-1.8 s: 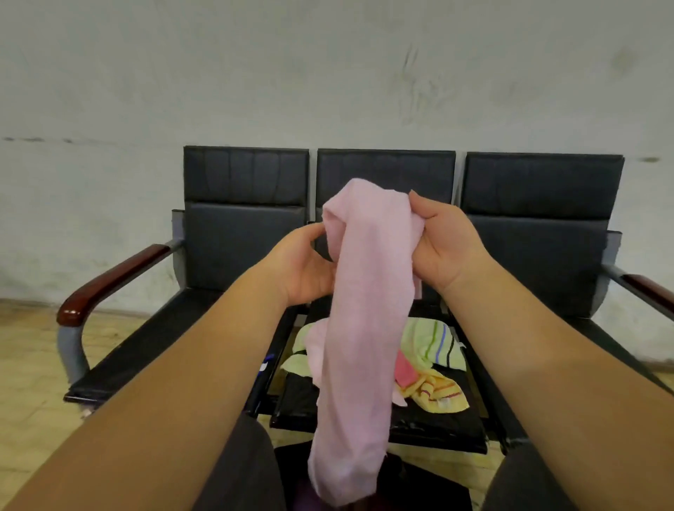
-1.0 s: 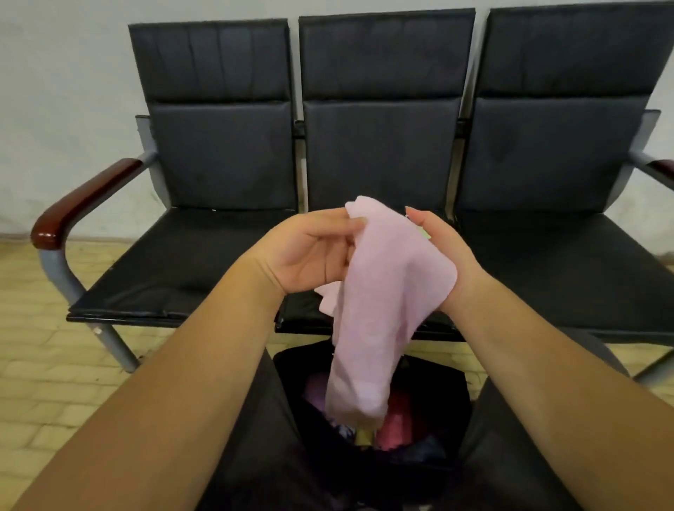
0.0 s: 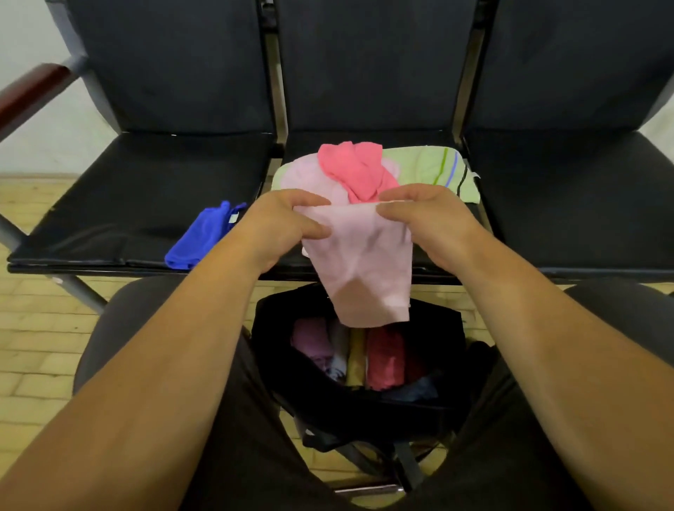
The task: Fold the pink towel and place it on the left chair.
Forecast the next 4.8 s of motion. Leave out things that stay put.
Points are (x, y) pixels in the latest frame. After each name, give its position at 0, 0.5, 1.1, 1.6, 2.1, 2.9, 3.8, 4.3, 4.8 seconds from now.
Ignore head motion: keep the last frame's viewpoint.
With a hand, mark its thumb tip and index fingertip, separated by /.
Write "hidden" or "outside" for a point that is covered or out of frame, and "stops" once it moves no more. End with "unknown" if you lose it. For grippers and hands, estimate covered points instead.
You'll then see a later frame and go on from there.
light pink towel: (361, 261) (353, 252) (365, 236) (349, 234) (357, 230) (356, 222) (356, 236) (365, 211) (360, 225)
left hand: (332, 234)/(327, 200) (326, 201)/(316, 198) (320, 167)/(323, 166) (291, 158)/(323, 164) (336, 177)/(341, 180) (319, 207)/(322, 209) (326, 215)/(337, 215) (291, 204)/(312, 180) (326, 230)/(336, 218)
right hand: (379, 209)/(378, 201) (402, 203)/(392, 204) (410, 167)/(388, 170) (368, 198)/(348, 203) (397, 193)/(386, 178) (393, 210)/(385, 203) (389, 221)/(378, 215) (419, 188)/(414, 175) (389, 194)/(381, 193)

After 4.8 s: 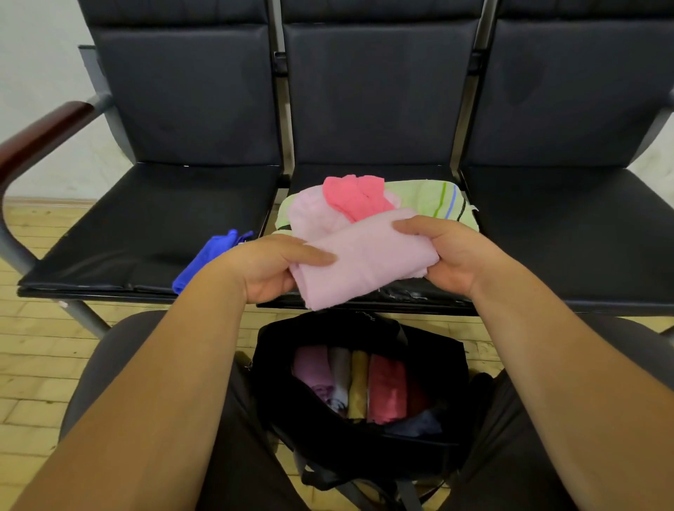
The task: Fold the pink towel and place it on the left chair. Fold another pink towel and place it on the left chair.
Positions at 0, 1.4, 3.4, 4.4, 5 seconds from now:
light pink towel: (364, 257) (196, 239) (195, 252) stops
bright coral pink towel: (356, 196) (356, 196) (367, 206) (368, 191) (357, 202)
left hand: (332, 262)/(341, 250) (183, 254)/(182, 262) (382, 241)/(379, 246) (320, 147)/(323, 143) (287, 148)/(297, 153)
right hand: (392, 229)/(384, 227) (214, 215)/(217, 208) (403, 229)/(402, 231) (421, 188)/(419, 204) (429, 191)/(425, 192)

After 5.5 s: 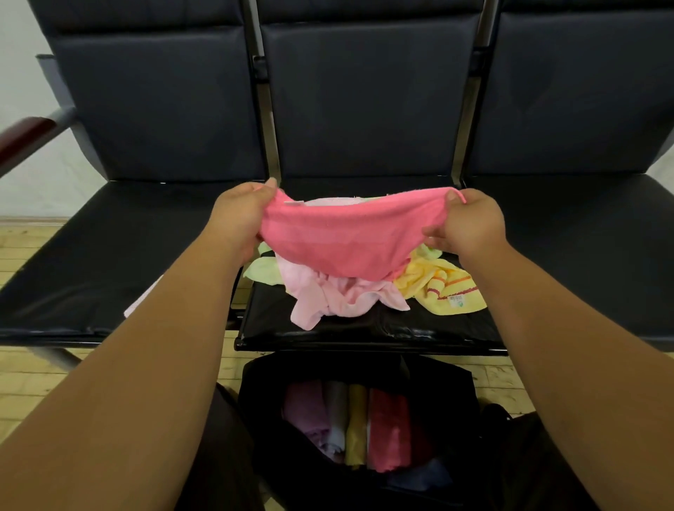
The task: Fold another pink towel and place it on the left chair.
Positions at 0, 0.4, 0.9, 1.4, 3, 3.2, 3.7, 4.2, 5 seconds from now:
bright coral pink towel: (356, 234) (348, 209) (375, 94) outside (369, 195) (375, 207) (319, 98) (464, 17) (407, 49)
left hand: (275, 181)/(281, 193) (243, 172)/(254, 180) outside unknown
right hand: (445, 198)/(442, 201) (461, 158)/(439, 170) outside unknown

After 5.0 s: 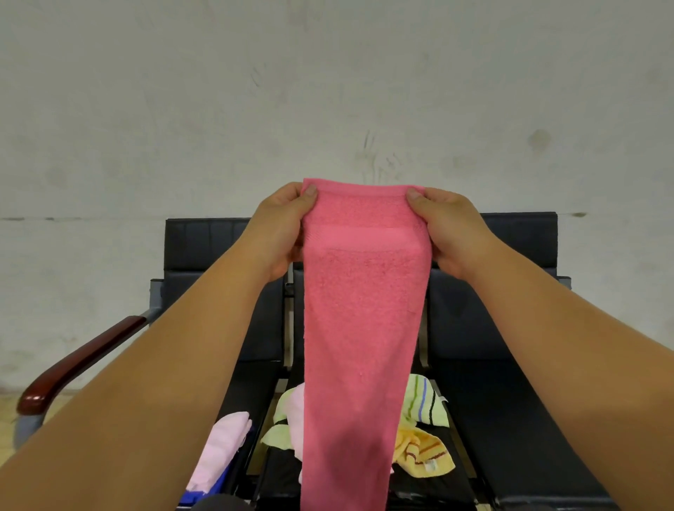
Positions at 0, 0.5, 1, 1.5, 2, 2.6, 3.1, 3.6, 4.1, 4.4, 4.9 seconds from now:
bright coral pink towel: (358, 342) (360, 376) (350, 415) (355, 467) outside (347, 497) outside outside (351, 495) (351, 486) (355, 475)
left hand: (317, 189)/(328, 199) (302, 232)/(308, 224) (311, 311)/(353, 344) (348, 416)/(362, 409) (332, 452)/(337, 445) (321, 472)/(322, 473) outside (332, 489)/(331, 483) (317, 440)/(316, 438) (319, 422)/(316, 425) (316, 400)/(318, 409)
right hand: (410, 194)/(397, 195) (401, 262)/(379, 311) (369, 307)/(347, 314) (379, 394)/(370, 408) (369, 458)/(358, 459) (377, 477)/(379, 483) outside (368, 493)/(380, 500) (385, 436)/(378, 435) (384, 421)/(381, 424) (377, 406)/(373, 414)

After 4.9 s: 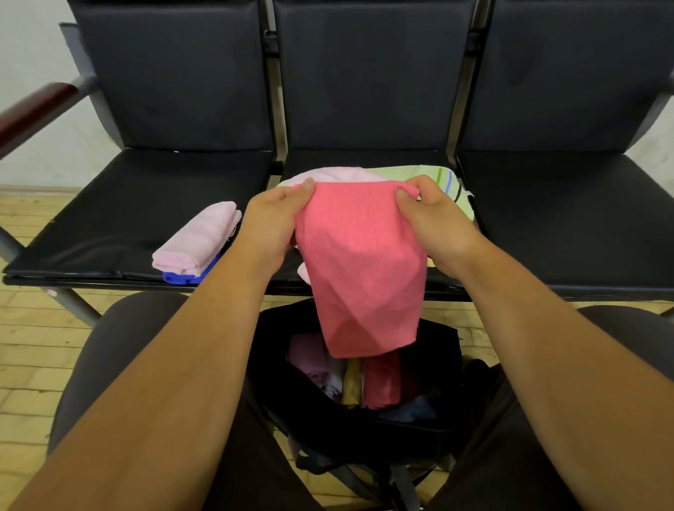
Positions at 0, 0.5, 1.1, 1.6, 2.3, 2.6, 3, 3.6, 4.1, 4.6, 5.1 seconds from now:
bright coral pink towel: (363, 266) (407, 244) (376, 252) (356, 237) (357, 242) (363, 229) (365, 205) (354, 222) (333, 232) (237, 211) (140, 197)
left hand: (312, 180)/(315, 194) (383, 241)/(390, 249) (344, 191)/(358, 202) (333, 232)/(332, 200) (338, 211)/(336, 207) (331, 201)/(340, 205) (325, 225)/(334, 198) (305, 202)/(330, 209) (305, 232)/(307, 227) (216, 220)/(209, 217) (131, 217)/(122, 220)
right hand: (400, 188)/(392, 199) (417, 191)/(407, 196) (416, 189)/(384, 221) (375, 232)/(378, 198) (389, 227)/(389, 220) (399, 195)/(380, 215) (404, 213)/(389, 190) (387, 210)/(375, 212) (368, 226)/(362, 226) (287, 211)/(290, 205) (190, 185)/(187, 183)

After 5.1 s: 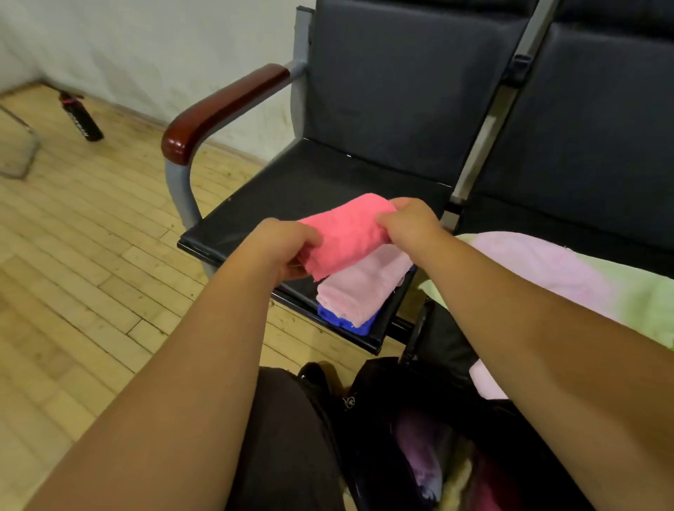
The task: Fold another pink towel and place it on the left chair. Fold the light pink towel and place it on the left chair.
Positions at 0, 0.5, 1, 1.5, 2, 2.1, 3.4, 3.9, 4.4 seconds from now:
bright coral pink towel: (345, 234) (319, 254) (335, 265) stops
light pink towel: (548, 272) (548, 272) (548, 272) (548, 272) (523, 296) (526, 295) (537, 296) (616, 268) outside
left hand: (321, 246)/(305, 239) (300, 273)/(294, 283) (326, 248)/(316, 245) (507, 310)/(502, 313) (517, 396)/(537, 369) (548, 390)/(556, 375) (539, 260)/(550, 261) (585, 211)/(582, 231) unknown
right hand: (382, 221)/(377, 215) (349, 231)/(345, 225) (383, 224)/(373, 223) (549, 306)/(539, 301) (613, 401)/(581, 370) (611, 413)/(578, 371) outside outside unknown

